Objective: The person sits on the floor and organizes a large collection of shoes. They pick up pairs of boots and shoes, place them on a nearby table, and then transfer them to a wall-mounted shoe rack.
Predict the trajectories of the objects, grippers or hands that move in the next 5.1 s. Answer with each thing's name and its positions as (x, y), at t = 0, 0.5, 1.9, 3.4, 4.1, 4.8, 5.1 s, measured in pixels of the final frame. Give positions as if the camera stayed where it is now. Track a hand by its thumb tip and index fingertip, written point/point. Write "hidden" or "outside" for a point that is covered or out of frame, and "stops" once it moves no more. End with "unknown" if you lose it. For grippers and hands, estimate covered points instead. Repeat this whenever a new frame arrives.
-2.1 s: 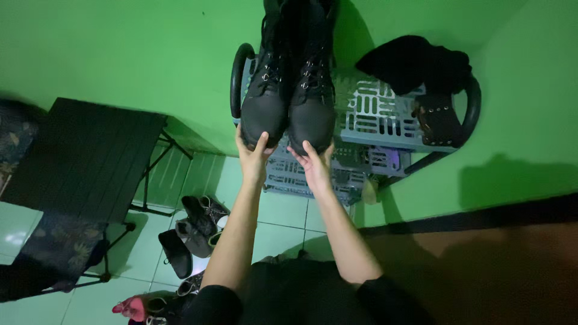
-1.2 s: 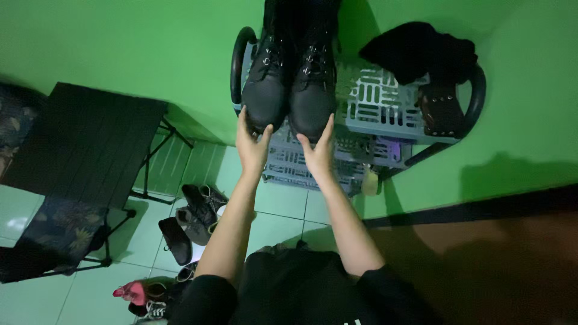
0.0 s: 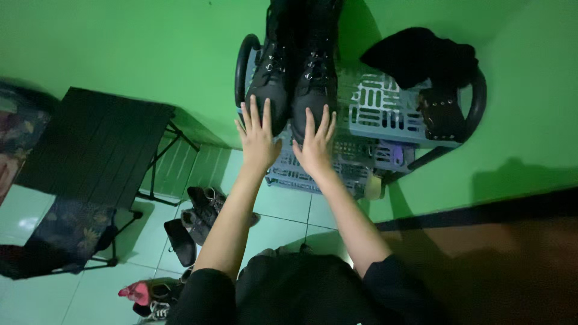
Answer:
left hand: (277, 142)/(266, 101) (259, 159)/(231, 121) (266, 191)/(215, 187) (307, 217)/(272, 244) (248, 236)/(192, 245) (256, 218)/(211, 221) (264, 220)/(223, 223)
right hand: (295, 143)/(309, 109) (293, 136)/(313, 104) (279, 113)/(269, 76) (267, 134)/(245, 120) (269, 141)/(254, 116) (256, 161)/(239, 146) (250, 176)/(230, 164)

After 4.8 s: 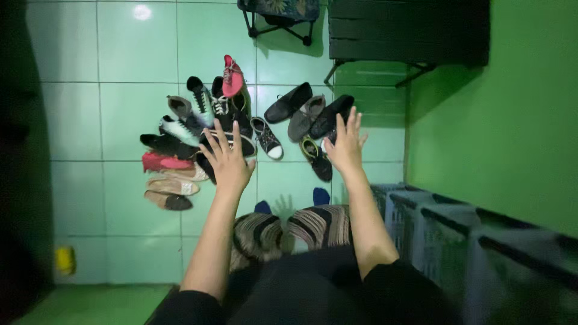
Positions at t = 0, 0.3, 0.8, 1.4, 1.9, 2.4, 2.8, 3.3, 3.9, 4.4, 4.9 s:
black lace-up ankle boot: (289, 103) (289, 103) (287, 141) (287, 145) (290, 147) (274, 164) (271, 155) (305, 156) (376, 101) stops
left hand: (256, 162)/(234, 122) (263, 166)/(245, 130) (272, 174)/(253, 147) (274, 169)/(256, 145) (275, 173)/(254, 149) (269, 172)/(257, 148) (277, 168)/(266, 150) (301, 159)/(294, 138) (324, 178)/(302, 150) (304, 175)/(283, 152) (293, 202)/(276, 181)
right hand: (324, 141)/(339, 116) (315, 132)/(323, 107) (299, 134)/(304, 116) (298, 137)/(300, 123) (302, 128)/(304, 126) (292, 137)/(288, 135) (282, 161)/(304, 149) (311, 172)/(322, 152) (376, 116)/(386, 103) (393, 108)/(406, 100) (319, 196)/(339, 185)

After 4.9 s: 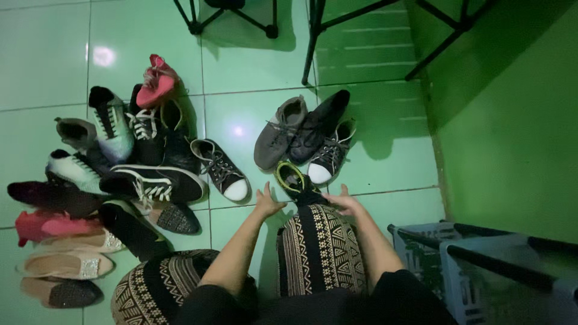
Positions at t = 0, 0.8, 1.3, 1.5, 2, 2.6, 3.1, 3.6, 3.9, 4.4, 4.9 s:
black lace-up ankle boot: (320, 125) (320, 125) (249, 91) (238, 87) (240, 80) (240, 80) (240, 80) (275, 90) (276, 86) (256, 82) (271, 112)
black sneaker with lime-green collar: (299, 186) (309, 189) (190, 156) (171, 144) (199, 166) stops
gray lace-up sneaker: (279, 134) (279, 134) (221, 122) (246, 133) stops
black canvas sneaker with white toe cap: (331, 153) (306, 142) (254, 116) (246, 115) (251, 107) (287, 116) stops
left hand: (288, 205)/(265, 178) (315, 195)/(292, 183) (195, 169)/(177, 169) (183, 162)/(156, 167) (251, 141)/(226, 128) (281, 161)/(251, 140) (277, 174)/(246, 155) (283, 173)/(253, 155) (283, 175)/(254, 157) (276, 153)/(251, 146) (279, 166)/(257, 153)
right hand: (323, 195)/(348, 183) (316, 146)/(336, 124) (269, 128)/(285, 103) (261, 129)/(279, 106) (269, 150)/(268, 131) (290, 135)/(292, 116) (290, 122)/(292, 107) (289, 93)/(302, 97) (302, 92)/(303, 98) (300, 88)/(296, 84) (315, 104)/(317, 96)

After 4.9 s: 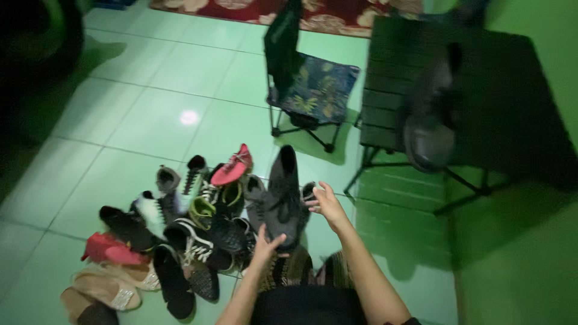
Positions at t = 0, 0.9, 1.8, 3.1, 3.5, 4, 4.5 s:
black lace-up ankle boot: (433, 113) (469, 135) (480, 130) (474, 133) stops
black lace-up ankle boot: (283, 199) (443, 124) (447, 115) (452, 118) (446, 115) stops
left hand: (284, 236)/(267, 222) (384, 157)/(375, 146) (390, 161)/(361, 135) (397, 166)/(362, 135) stops
right hand: (318, 191)/(320, 184) (438, 176)/(457, 173) (445, 174)/(455, 162) (435, 172)/(455, 163) stops

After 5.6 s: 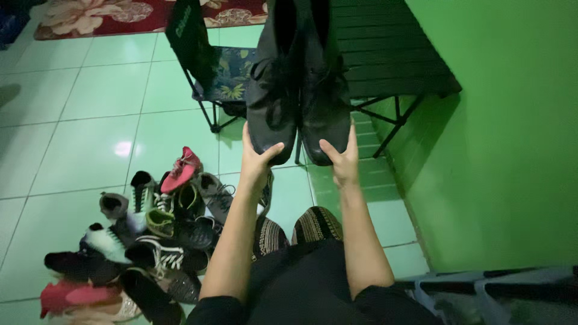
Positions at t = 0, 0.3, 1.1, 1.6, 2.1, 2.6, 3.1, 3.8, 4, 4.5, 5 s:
black lace-up ankle boot: (324, 86) (301, 85) (291, 85) (291, 76) (291, 62) (292, 36) (303, 31) (331, 64) (344, 87) (392, 184) outside
black lace-up ankle boot: (273, 86) (248, 88) (239, 87) (234, 86) (224, 75) (216, 46) (227, 36) (260, 44) (279, 55) (340, 111) (436, 219)
left hand: (282, 146)/(252, 119) (261, 153)/(230, 123) (254, 155)/(223, 126) (255, 155)/(214, 129) (255, 154)/(204, 121) (249, 139)/(200, 98) (247, 131)/(202, 89) (244, 134)/(222, 83) (242, 144)/(235, 90) (272, 174)/(293, 111) (336, 265)/(371, 182)
right hand: (320, 143)/(343, 115) (300, 145)/(324, 114) (292, 143)/(316, 111) (298, 138)/(321, 103) (302, 133)/(323, 90) (304, 121)/(326, 73) (308, 118)/(330, 71) (302, 143)/(350, 114) (300, 162)/(356, 142) (309, 225)/(378, 232) outside

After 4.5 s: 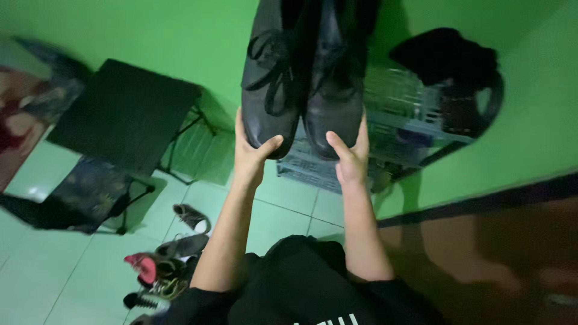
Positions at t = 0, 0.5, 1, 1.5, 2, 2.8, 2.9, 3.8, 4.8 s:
black lace-up ankle boot: (336, 72) (426, 80) (456, 85) (434, 88) (437, 87) (440, 84) (443, 84) (441, 89) (440, 90)
black lace-up ankle boot: (275, 72) (364, 67) (393, 66) (388, 72) (390, 74) (393, 72) stops
left hand: (281, 140)/(245, 106) (357, 136)/(324, 90) (381, 132)/(352, 86) (380, 128)/(349, 98) (388, 127)/(354, 106) (392, 121)/(363, 112) (391, 129)/(363, 116) (379, 128)/(363, 110) (345, 126)/(329, 121)
right hand: (328, 135)/(353, 102) (404, 138)/(434, 112) (428, 141)/(462, 117) (416, 137)/(443, 119) (417, 134)/(439, 121) (441, 130)/(450, 125) (442, 134)/(449, 130) (439, 144)/(440, 139) (406, 142)/(387, 137)

